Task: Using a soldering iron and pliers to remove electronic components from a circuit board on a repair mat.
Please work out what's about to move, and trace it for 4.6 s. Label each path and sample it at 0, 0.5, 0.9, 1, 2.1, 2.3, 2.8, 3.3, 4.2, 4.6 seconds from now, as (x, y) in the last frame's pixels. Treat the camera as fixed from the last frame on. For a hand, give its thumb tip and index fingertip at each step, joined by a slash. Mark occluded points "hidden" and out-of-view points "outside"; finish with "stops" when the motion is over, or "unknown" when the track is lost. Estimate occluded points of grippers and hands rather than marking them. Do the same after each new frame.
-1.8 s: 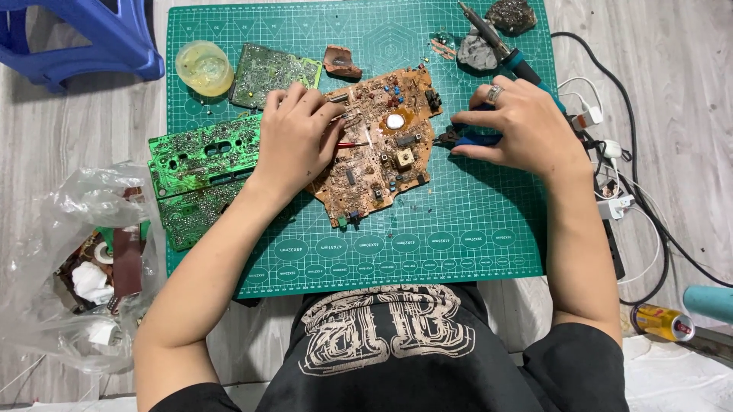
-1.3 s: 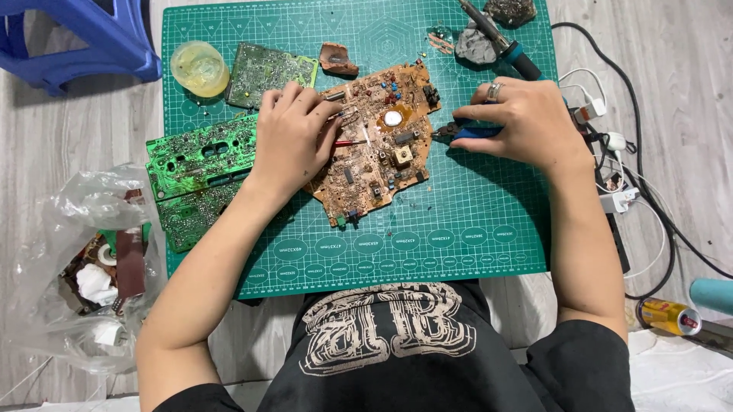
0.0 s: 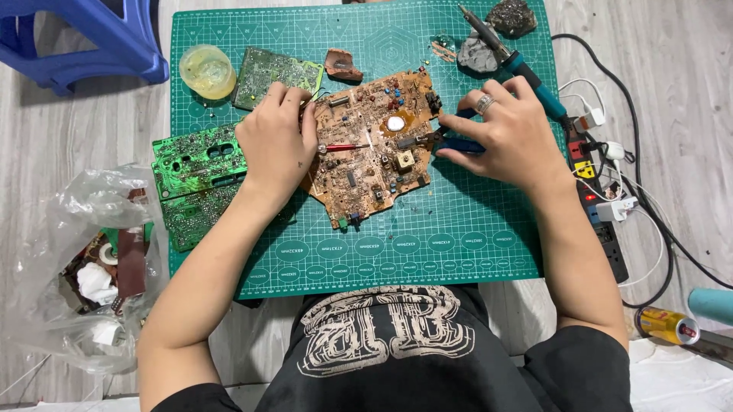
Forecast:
blue-handled cutting pliers: (451, 138) (446, 141) (448, 145) (449, 146) (459, 97) (450, 99) (442, 103) (436, 113) (508, 73) (504, 68)
left hand: (308, 103)/(302, 99) (312, 105)/(310, 100) (315, 102)/(312, 100) (316, 104)/(314, 101) (318, 108)/(314, 105) (316, 108)/(313, 104) (319, 107)/(316, 103) stops
right hand: (438, 144)/(442, 115) (437, 143)/(444, 124) (442, 148)/(446, 127) (445, 148)/(448, 125) (455, 104)/(453, 76) (446, 108)/(448, 86) (439, 107)/(446, 88) (428, 113)/(447, 101) (496, 96)/(479, 58) (504, 78)/(476, 50)

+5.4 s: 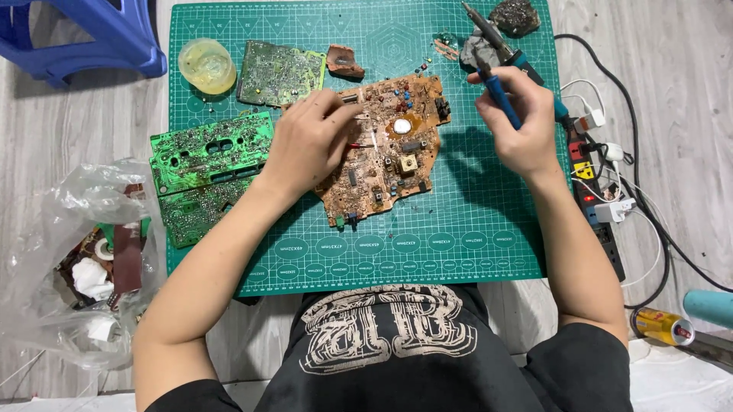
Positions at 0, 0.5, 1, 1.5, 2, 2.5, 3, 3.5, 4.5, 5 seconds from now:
blue-handled cutting pliers: (496, 92) (494, 94) (492, 96) (483, 99) (468, 118) (452, 132) (447, 132) (444, 134) stops
metal tweezers: (353, 110) (374, 124) (376, 123) (370, 121) (375, 120) (377, 120) (375, 121) (379, 125) (389, 126) (390, 125)
left hand: (354, 122)/(359, 107) (373, 130)/(382, 115) (370, 131)/(384, 118) (369, 124)/(376, 114) (364, 128)/(380, 115) (366, 128)/(379, 123) (365, 123)/(380, 122) (370, 128)/(383, 126) (376, 128)/(387, 126) (380, 126)/(386, 125)
right hand: (479, 104)/(471, 83) (483, 114)/(473, 81) (481, 114)/(471, 88) (472, 113)/(477, 86) (456, 131)/(471, 87) (447, 141)/(450, 107) (441, 140)/(446, 108) stops

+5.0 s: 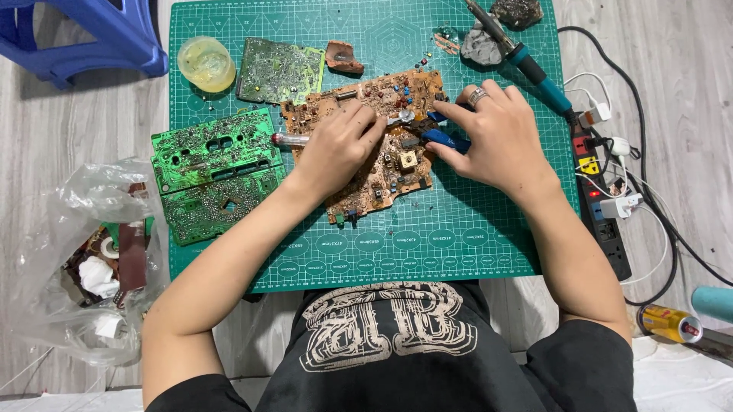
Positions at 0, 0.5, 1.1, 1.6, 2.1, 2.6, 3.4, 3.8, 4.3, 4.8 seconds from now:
blue-handled cutting pliers: (436, 130) (439, 130) (449, 129) (451, 129) (451, 130) (450, 130) (451, 131) (452, 130) (464, 111) (487, 92)
metal tweezers: (386, 121) (386, 118) (372, 113) (374, 118) (375, 119) (375, 118) (377, 124) (377, 124) (376, 120) (380, 128)
left hand: (376, 123)/(382, 121) (375, 118)/(378, 120) (361, 115)/(370, 113) (364, 121)/(372, 117) (364, 124)/(373, 122) (366, 122)/(371, 121) (368, 126)/(373, 125) (370, 127)/(372, 124) (370, 125)/(372, 120) (377, 131)/(379, 121)
right hand: (434, 139)/(438, 105) (433, 143)/(438, 108) (440, 145)/(446, 111) (442, 142)/(448, 111) (442, 144)/(449, 112) (440, 143)/(449, 111) (441, 146)/(449, 112) (443, 145)/(450, 112) (451, 122)/(466, 92) (475, 100)/(500, 82)

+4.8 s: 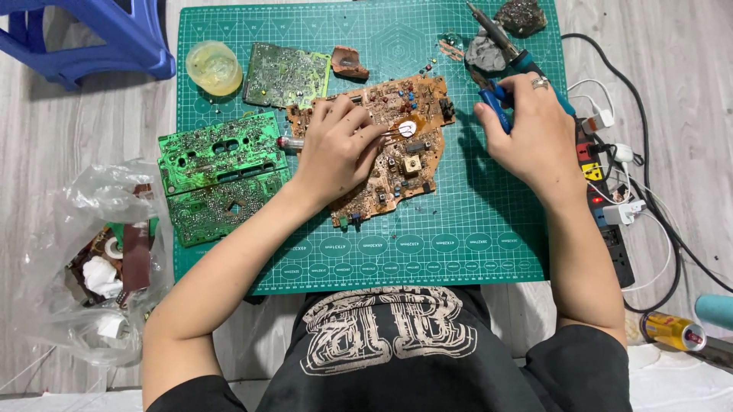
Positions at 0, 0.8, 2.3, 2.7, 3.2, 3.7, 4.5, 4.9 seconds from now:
blue-handled cutting pliers: (494, 97) (485, 113) stops
metal tweezers: (387, 132) (384, 128) (380, 117) (380, 118) (377, 119) (379, 123) (387, 134) (386, 130)
left hand: (383, 135)/(386, 125) (383, 127)/(381, 127) (374, 121)/(373, 122) (373, 123)/(374, 124) (371, 123)/(372, 124) (375, 126)/(376, 126) (388, 131)/(385, 133) (386, 131)/(382, 131)
right hand: (482, 106)/(506, 88) (470, 127)/(503, 113) stops

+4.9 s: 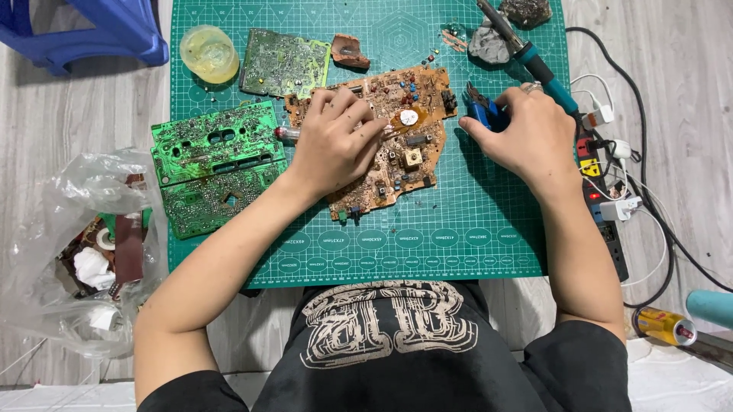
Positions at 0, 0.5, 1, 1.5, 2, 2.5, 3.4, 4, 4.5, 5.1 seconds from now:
teal soldering iron: (528, 53) (528, 53) (528, 53) (528, 53) (528, 53) (528, 53) (547, 36) (555, 32) (530, 55) (521, 77)
metal tweezers: (386, 122) (385, 115) (388, 112) (388, 113) (380, 111) (375, 103) (364, 87) (340, 85) (347, 90) (355, 100)
left hand: (386, 123)/(382, 123) (381, 113)/(379, 118) (386, 114)/(385, 114) (381, 113)/(379, 115) (375, 115)/(375, 112) (371, 110)/(370, 107) (352, 94)/(355, 88) (323, 92)/(320, 90) (339, 97)/(335, 91) (355, 108)/(342, 98)
right hand: (472, 123)/(503, 108) (471, 122)/(503, 107) (471, 121)/(502, 106) (472, 122)/(503, 109) (463, 118)/(497, 100) (500, 78)/(528, 52) (543, 52)/(549, 26) (568, 46)/(577, 9) (558, 38)/(578, 51) (548, 51)/(541, 64)

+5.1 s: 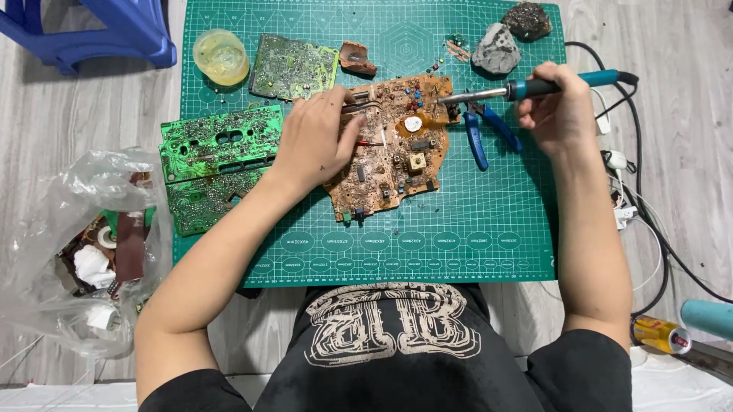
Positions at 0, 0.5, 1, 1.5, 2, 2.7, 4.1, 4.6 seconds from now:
teal soldering iron: (521, 89) (520, 100) (514, 102) (516, 104) (533, 124) (516, 136) stops
metal tweezers: (359, 106) (372, 118) (383, 122) stops
left hand: (358, 115)/(346, 104) (367, 123)/(362, 110) (383, 127)/(382, 117) (385, 127)/(388, 117) (382, 121)/(385, 116) stops
right hand: (546, 64)/(540, 77) (531, 71)/(536, 90) (527, 74)/(534, 95) (532, 76)/(540, 97) (555, 100)/(549, 122) (536, 117)/(533, 129) stops

